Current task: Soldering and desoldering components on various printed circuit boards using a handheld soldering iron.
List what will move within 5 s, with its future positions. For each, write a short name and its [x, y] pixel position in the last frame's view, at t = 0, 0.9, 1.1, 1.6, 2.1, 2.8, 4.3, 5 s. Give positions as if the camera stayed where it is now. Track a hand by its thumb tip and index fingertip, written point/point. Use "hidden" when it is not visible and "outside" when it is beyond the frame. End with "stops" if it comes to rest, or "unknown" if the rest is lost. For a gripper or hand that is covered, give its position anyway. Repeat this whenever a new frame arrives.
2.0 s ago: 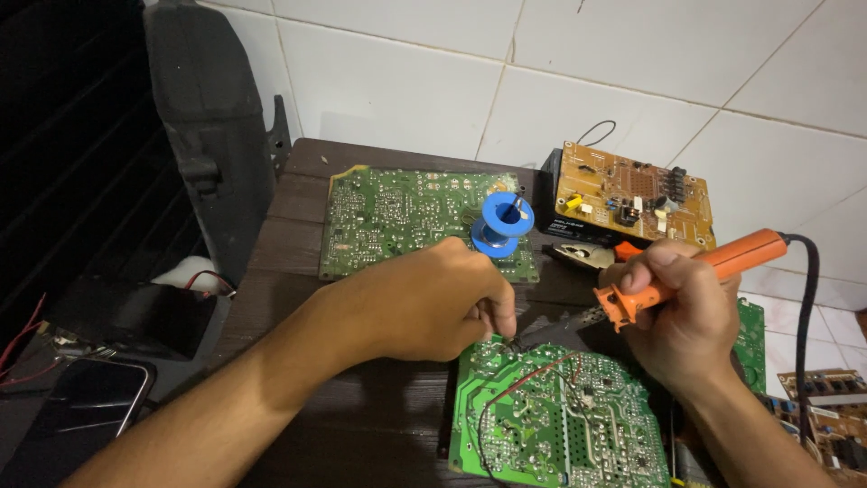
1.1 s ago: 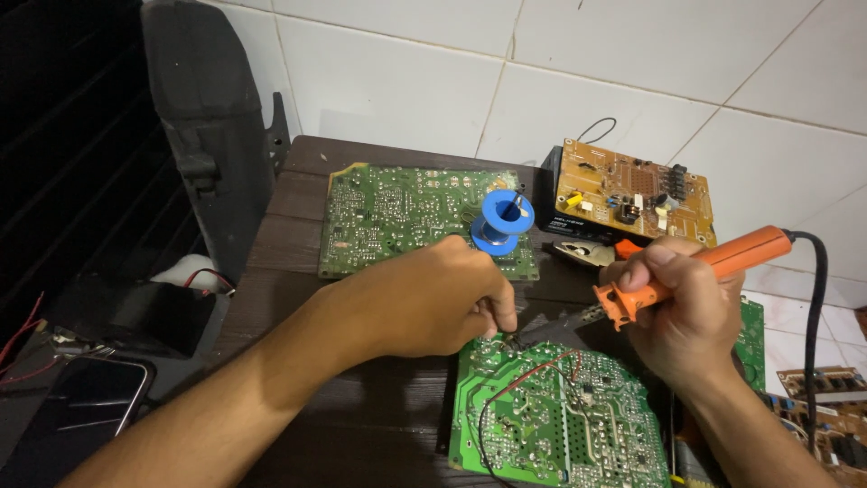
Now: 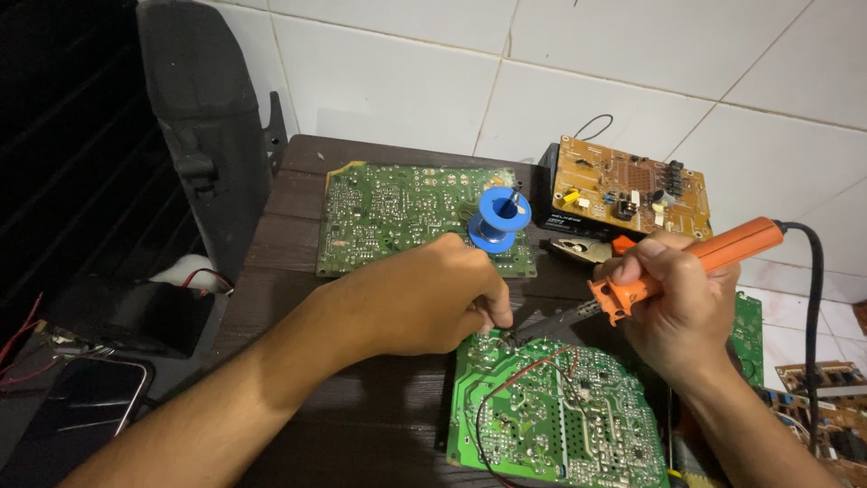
orange soldering iron: [648, 281] [648, 282] [648, 283] [708, 255] [724, 253] [715, 253] [718, 250] [843, 286]
bright green circuit board with red and black wires: [555, 411] [556, 412] [556, 411] [558, 409] [579, 427] [476, 384] [468, 454] [447, 445]
left hand: [476, 314]/[500, 333] [477, 317]/[500, 332] [474, 312]/[498, 331] [497, 318]/[504, 328] [543, 350]/[457, 371] [407, 300]/[412, 313] outside/[526, 453] [530, 471]/[526, 459]
right hand: [648, 250]/[640, 276] [647, 250]/[635, 281] [646, 249]/[633, 282] [741, 231]/[735, 247] [755, 227]/[741, 229] [750, 221]/[717, 238] [760, 219]/[730, 226] outside/[861, 274]

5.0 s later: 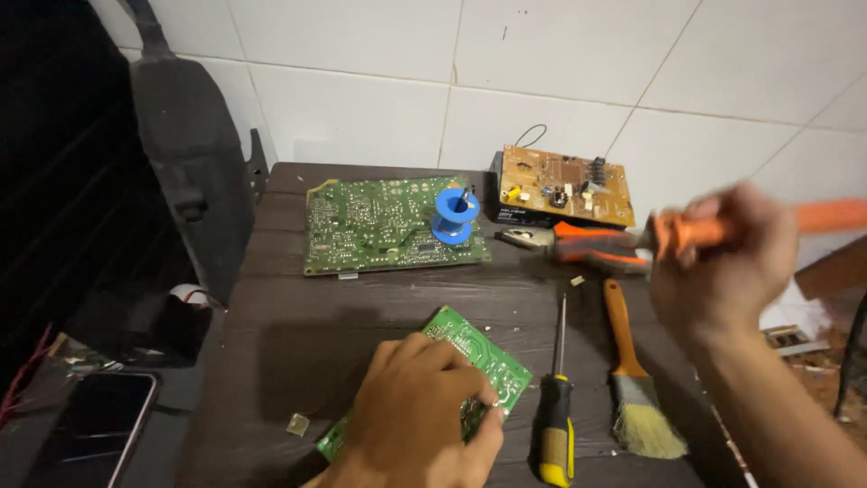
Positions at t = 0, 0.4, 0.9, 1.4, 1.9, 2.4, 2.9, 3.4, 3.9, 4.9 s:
orange soldering iron: [702, 232] [711, 321] [654, 354] [642, 356] [639, 356] [639, 355] [637, 356] [639, 360] [638, 356] [615, 299]
bright green circuit board with red and black wires: [424, 407] [423, 405] [422, 407] [424, 405] [423, 403] [423, 402] [424, 400] [425, 400] [425, 392] [415, 354]
left hand: [493, 415]/[490, 407] [504, 455]/[474, 411] [487, 446]/[479, 408] [484, 444]/[478, 408] [486, 435]/[476, 407] [484, 434]/[477, 405] [485, 425]/[478, 402] [487, 424]/[480, 401] [500, 416]/[482, 393] [483, 377]/[471, 349]
right hand: [737, 198]/[712, 221] [754, 294]/[722, 308] [677, 314]/[647, 343] [668, 321]/[641, 349] [663, 319]/[642, 349] [658, 320]/[648, 345] [647, 325]/[652, 344] [655, 324]/[638, 348] [651, 319]/[642, 344] [621, 261]/[595, 297]

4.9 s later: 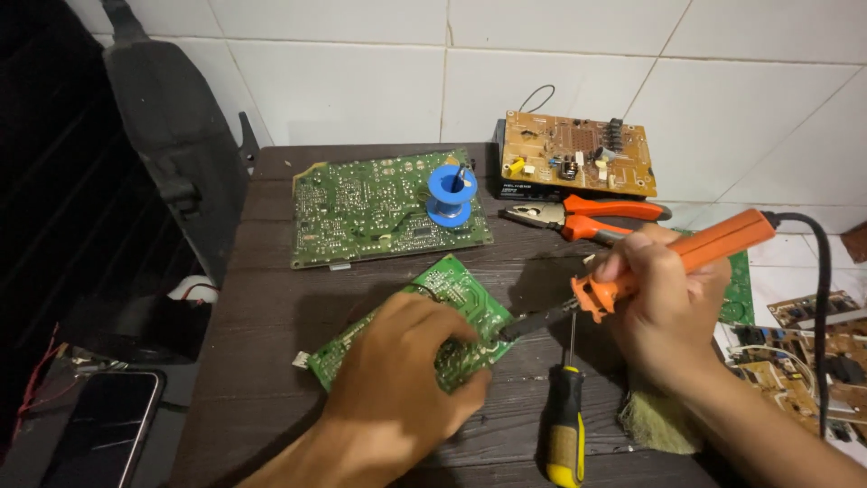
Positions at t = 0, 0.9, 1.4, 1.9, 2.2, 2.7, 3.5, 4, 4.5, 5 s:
orange soldering iron: [631, 282] [635, 282] [629, 275] [639, 291] [640, 292] [642, 297] [648, 308] stops
bright green circuit board with red and black wires: [412, 348] [411, 328] stops
left hand: [485, 371]/[471, 341] [484, 363]/[473, 333] [483, 359]/[470, 321] [478, 355]/[473, 331] [476, 356]/[473, 332] [479, 341]/[473, 342] [478, 336]/[473, 336] [474, 333]/[461, 344] [474, 332]/[462, 344] [475, 333]/[468, 339]
right hand: [638, 238]/[608, 280] [645, 243]/[624, 269] [640, 237]/[610, 268] [648, 247]/[626, 277] [651, 248]/[634, 283] [653, 256]/[637, 287] [659, 270]/[641, 300] [667, 283]/[655, 307] [657, 278]/[634, 313] [658, 269]/[641, 307]

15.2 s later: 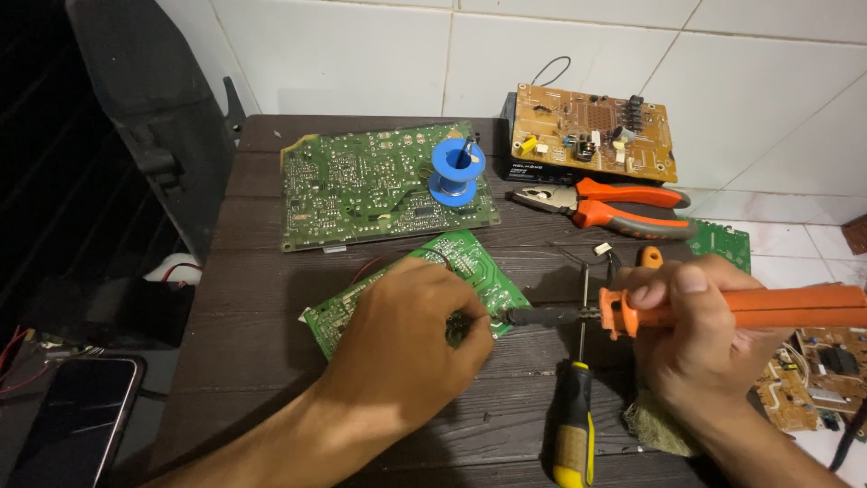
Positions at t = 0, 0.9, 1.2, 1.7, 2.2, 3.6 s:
orange soldering iron: [668, 312] [671, 318] [671, 342] [671, 360] [672, 353] [674, 339]
right hand: [684, 270]/[662, 302] [691, 276]/[659, 309] [690, 312]/[651, 333] [688, 327]/[641, 353] [688, 320]/[645, 339] [695, 308]/[660, 329]

